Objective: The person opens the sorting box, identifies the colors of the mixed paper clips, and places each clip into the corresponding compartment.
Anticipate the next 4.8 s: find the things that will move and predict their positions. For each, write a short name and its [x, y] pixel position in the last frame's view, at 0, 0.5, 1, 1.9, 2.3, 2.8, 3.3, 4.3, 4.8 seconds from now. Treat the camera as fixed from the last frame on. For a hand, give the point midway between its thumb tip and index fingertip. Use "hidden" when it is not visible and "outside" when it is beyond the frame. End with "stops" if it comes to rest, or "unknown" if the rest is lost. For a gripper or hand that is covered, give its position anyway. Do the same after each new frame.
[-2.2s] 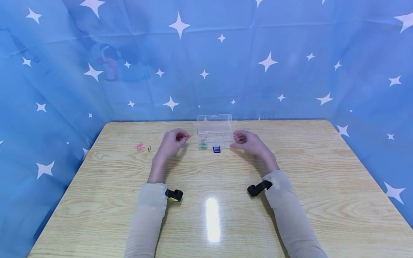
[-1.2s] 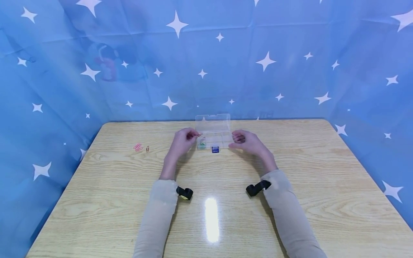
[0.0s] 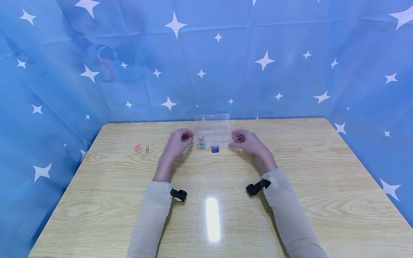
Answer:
left hand: [198, 137] [191, 139] [183, 139] [164, 140] [157, 141] [152, 144] [151, 147] [152, 151] [153, 150]

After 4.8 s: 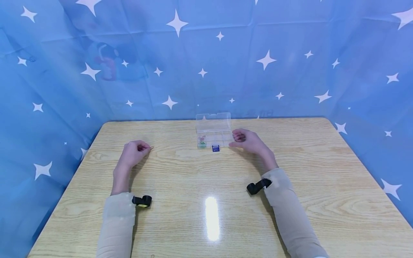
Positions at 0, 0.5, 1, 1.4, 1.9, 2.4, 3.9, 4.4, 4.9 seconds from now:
red paper clip: [152, 148] [158, 143] [166, 140] [173, 136] [179, 135] [190, 133] [203, 136] stops
left hand: [154, 149] [160, 144] [168, 141] [174, 139] [182, 136] [193, 134] [205, 135] [203, 135] [195, 136]

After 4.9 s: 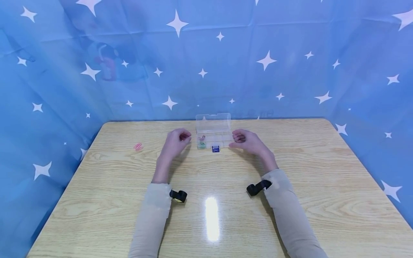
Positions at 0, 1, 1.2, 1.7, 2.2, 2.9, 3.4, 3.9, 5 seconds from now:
pink paper clip: [139, 148] [139, 148] hidden hidden hidden hidden [140, 148] [141, 148] [150, 146]
left hand: [195, 137] [175, 137] [171, 138] [160, 140] [151, 142] [144, 147] [144, 149] [143, 151] [154, 146]

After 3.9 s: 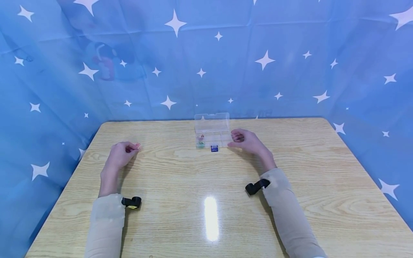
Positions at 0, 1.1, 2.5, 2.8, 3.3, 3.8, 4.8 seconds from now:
pink paper clip: [139, 148] [149, 146] [176, 138] [181, 137] [191, 135] [200, 136] [208, 139]
left hand: [141, 151] [153, 146] [179, 139] [185, 138] [194, 136] [203, 137] [212, 139]

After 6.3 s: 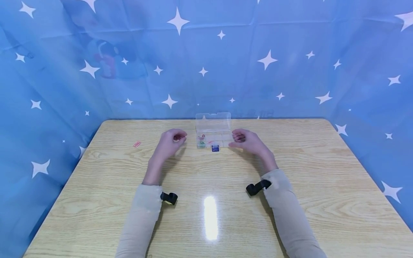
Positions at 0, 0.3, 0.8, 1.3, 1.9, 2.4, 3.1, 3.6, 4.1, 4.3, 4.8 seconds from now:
pink paper clip: [137, 144] [137, 144] [137, 144] [137, 144] [137, 144] [137, 144] [139, 144] [140, 144] [143, 142] [146, 140] [156, 138]
left hand: [191, 137] [184, 136] [172, 136] [159, 136] [144, 138] [138, 141] [139, 145] [140, 145] [144, 141] [147, 140] [158, 139]

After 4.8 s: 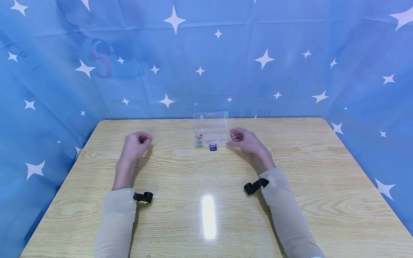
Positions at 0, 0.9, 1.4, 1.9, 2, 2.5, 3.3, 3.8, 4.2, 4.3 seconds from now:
pink paper clip: [153, 138] [171, 134] [179, 134] [187, 135] [189, 135] [199, 134] [208, 137] [208, 142] stops
left hand: [156, 138] [175, 135] [183, 136] [190, 136] [192, 136] [203, 137] [211, 138] [211, 138] [206, 137] [203, 138]

